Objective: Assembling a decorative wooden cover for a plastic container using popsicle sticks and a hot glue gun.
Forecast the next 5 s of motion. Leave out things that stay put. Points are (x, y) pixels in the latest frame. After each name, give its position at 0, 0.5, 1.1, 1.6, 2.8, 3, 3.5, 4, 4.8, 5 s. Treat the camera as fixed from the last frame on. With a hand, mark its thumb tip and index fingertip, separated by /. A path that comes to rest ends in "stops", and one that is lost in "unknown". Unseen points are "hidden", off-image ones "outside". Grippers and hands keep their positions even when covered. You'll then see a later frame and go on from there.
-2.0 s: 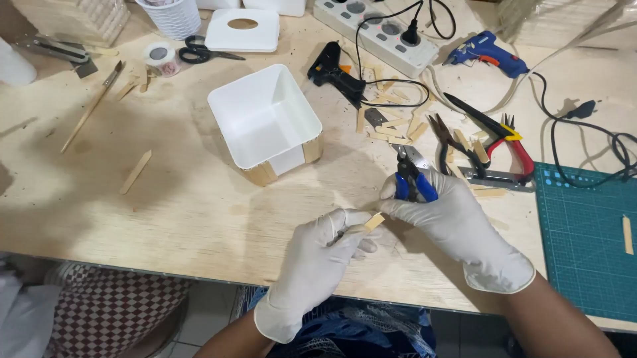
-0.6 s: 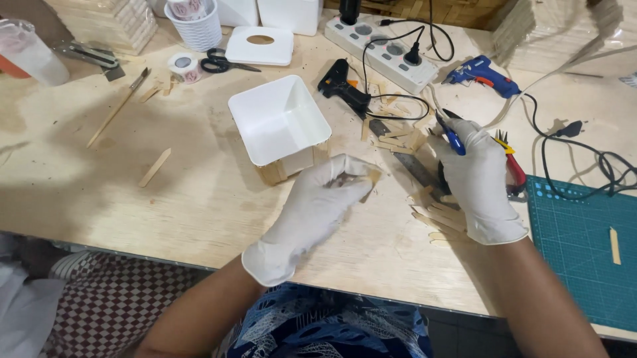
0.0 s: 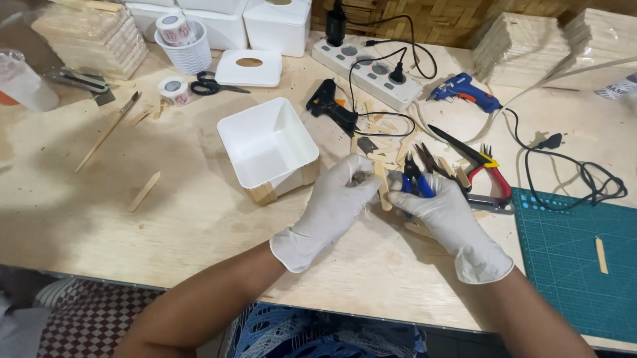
blue-handled cutters: (415, 179) (417, 185) (397, 206) (415, 203) (413, 201) (395, 200) (390, 213) (385, 209) (377, 216) (377, 216)
notched popsicle stick: (382, 185) (376, 176) (353, 183) (356, 197) (368, 182) (357, 169) (351, 164) (349, 166) (352, 176) (352, 176)
left hand: (376, 179)/(375, 173) (375, 179)/(384, 180) (372, 188)/(368, 182) (375, 209)/(376, 192) (374, 185)/(378, 173) (363, 169)/(360, 166) (356, 164)/(350, 162) (356, 168)/(359, 159) (358, 178)/(326, 186) (356, 180)/(322, 185)
right hand: (382, 194)/(393, 191) (406, 172)/(392, 186) (385, 206)/(380, 211) (371, 221)/(377, 215) (390, 209)/(390, 217) (404, 201)/(397, 179) (404, 222)/(400, 201) (396, 219)/(384, 211) (387, 226)/(371, 206) (385, 227)/(369, 211)

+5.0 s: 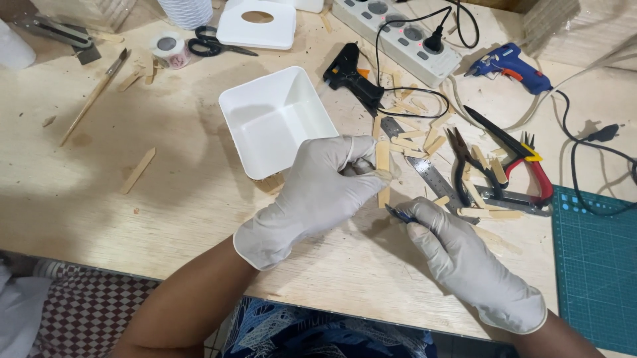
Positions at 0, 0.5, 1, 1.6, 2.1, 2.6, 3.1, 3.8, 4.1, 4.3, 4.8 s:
blue-handled cutters: (403, 216) (413, 223) (418, 223) (411, 214) (416, 207) (422, 208) (420, 205) (420, 207) (423, 210) (423, 211) (377, 274)
notched popsicle stick: (383, 173) (383, 171) (385, 175) (386, 170) (381, 163) (383, 167) (383, 166) (382, 165) (381, 165) (383, 167) (362, 146)
left hand: (386, 176)/(347, 183) (389, 172)/(345, 181) (392, 176)/(348, 187) (390, 171)/(351, 181) (387, 164)/(388, 149) (388, 167)/(389, 150) (388, 168)/(389, 156) (389, 165)/(390, 157) (387, 165)/(385, 161) (386, 170)/(384, 163) (364, 149)/(364, 145)
right hand: (413, 230)/(394, 208) (408, 231)/(406, 219) (409, 228)/(411, 224) (420, 229)/(400, 216) (427, 223)/(406, 216) (428, 224)/(416, 201) (430, 219)/(415, 205) (427, 220)/(419, 219) (425, 222)/(421, 201) (423, 220)/(419, 197) (370, 284)/(351, 270)

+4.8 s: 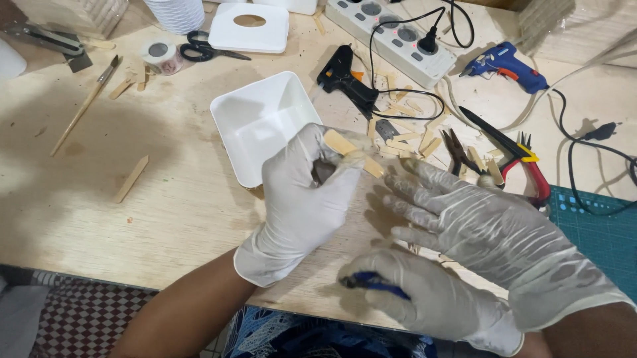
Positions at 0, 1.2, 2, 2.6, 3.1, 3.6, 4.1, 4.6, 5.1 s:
blue-handled cutters: (370, 282) (530, 206) (546, 218) (501, 210) (523, 235) stops
notched popsicle stick: (353, 153) (401, 202) (428, 162) (423, 170) (407, 198) (271, 133) (255, 40) (285, 50) (288, 59)
black hot glue gun: (344, 79) (344, 79) (344, 79) (344, 79) (344, 79) (344, 79) (336, 70) (392, 29) (467, 44)
left hand: (355, 156)/(354, 152) (401, 202)/(399, 190) (430, 172)/(424, 150) (443, 218)/(453, 225) (409, 197)/(403, 177) (276, 145)/(296, 137) (256, 77)/(260, 56) (273, 82)/(265, 70) (288, 97)/(283, 75)
right hand: (364, 292)/(345, 277) (511, 203)/(523, 187) (519, 207)/(540, 188) (480, 213)/(502, 193) (395, 217)/(398, 205) (377, 149)/(365, 146) (328, 90)/(351, 70) (390, 60)/(409, 36) (437, 72)/(455, 63)

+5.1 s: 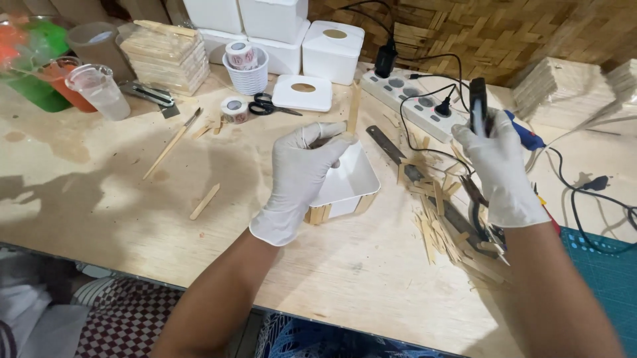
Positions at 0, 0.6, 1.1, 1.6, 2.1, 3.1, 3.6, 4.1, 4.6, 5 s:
notched popsicle stick: (353, 111) (364, 132) (366, 134) (367, 138) (369, 144) (374, 140) stops
black hot glue gun: (479, 107) (424, 146) (421, 150) (418, 152) (425, 150) (434, 150) (436, 151) (435, 152) (432, 152) (429, 152)
left hand: (352, 136)/(347, 122) (356, 161)/(350, 145) (361, 162)/(352, 150) (359, 164)/(352, 151) (357, 174)/(354, 158) (360, 172)/(363, 168) (358, 174)/(348, 182) (359, 172)/(362, 167) (359, 170)/(358, 174) (357, 172)/(359, 174)
right hand: (457, 126)/(470, 120) (415, 165)/(417, 179) (419, 168)/(424, 189) (411, 170)/(422, 198) (423, 168)/(434, 188) (435, 163)/(425, 178) (435, 164)/(433, 184) (436, 169)/(433, 189) (427, 162)/(444, 193) (423, 163)/(431, 182)

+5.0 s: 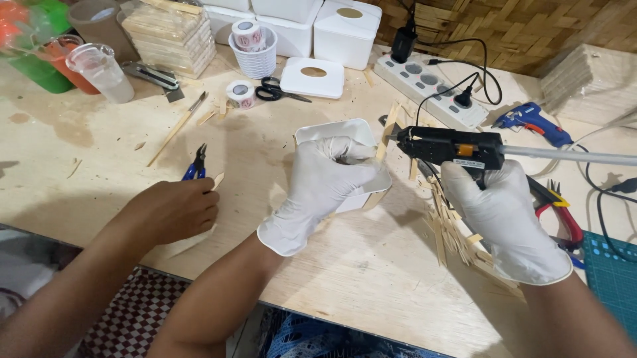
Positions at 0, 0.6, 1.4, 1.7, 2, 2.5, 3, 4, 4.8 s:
white plastic container with wooden slats: (348, 164) (348, 164) (348, 164) (348, 164) (348, 164) (348, 164) (348, 164) (348, 157) (364, 167)
notched popsicle stick: (388, 132) (366, 117) (338, 98) (340, 97) (342, 100) (354, 109) (383, 120) (461, 168) (397, 189)
black hot glue gun: (450, 148) (425, 155) (398, 130) stops
left hand: (369, 167)/(372, 169) (358, 167)/(366, 159) (348, 132)/(336, 121) (349, 132)/(343, 128) (350, 135)/(343, 126) (356, 139)/(350, 130) (380, 156)/(377, 148) (371, 184)/(366, 177) (372, 181)/(364, 205)
right hand: (442, 161)/(449, 181) (427, 167)/(443, 181) (478, 178)/(486, 156) (558, 289)/(546, 283) (526, 293)/(531, 287) (551, 272)/(565, 249) (428, 176)/(408, 156) (456, 189)/(457, 186) (412, 201)/(428, 198)

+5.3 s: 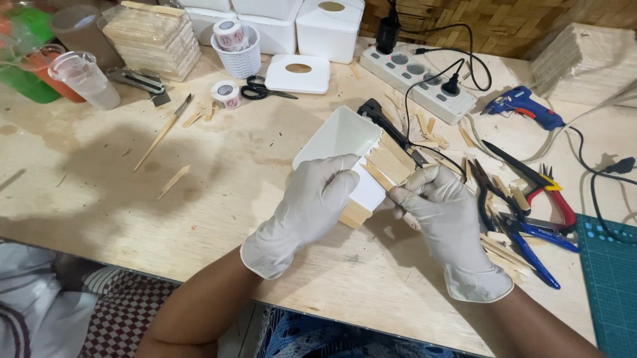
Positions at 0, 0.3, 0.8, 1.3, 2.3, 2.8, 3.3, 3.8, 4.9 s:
white plastic container with wooden slats: (348, 161) (350, 162) (351, 163) (354, 163) (359, 163) (362, 166) (364, 168) (343, 158) (247, 173)
notched popsicle stick: (379, 177) (380, 177) (381, 182) (381, 183) (385, 185) (384, 187) (387, 188) (373, 185) hidden
left hand: (349, 174)/(339, 199) (363, 183)/(362, 198) (368, 181)/(371, 182) (365, 184)/(370, 184) (374, 191)/(374, 186) (378, 192)/(376, 189) (382, 197)/(378, 192) (365, 190)/(356, 169) (316, 209)/(299, 191)
right hand: (390, 190)/(409, 189) (393, 188)/(414, 185) (392, 192)/(413, 189) (385, 197)/(412, 194) (372, 202)/(411, 194) (383, 199)/(421, 194) (383, 200)/(423, 197) (475, 144)/(457, 170) (475, 202)/(475, 192)

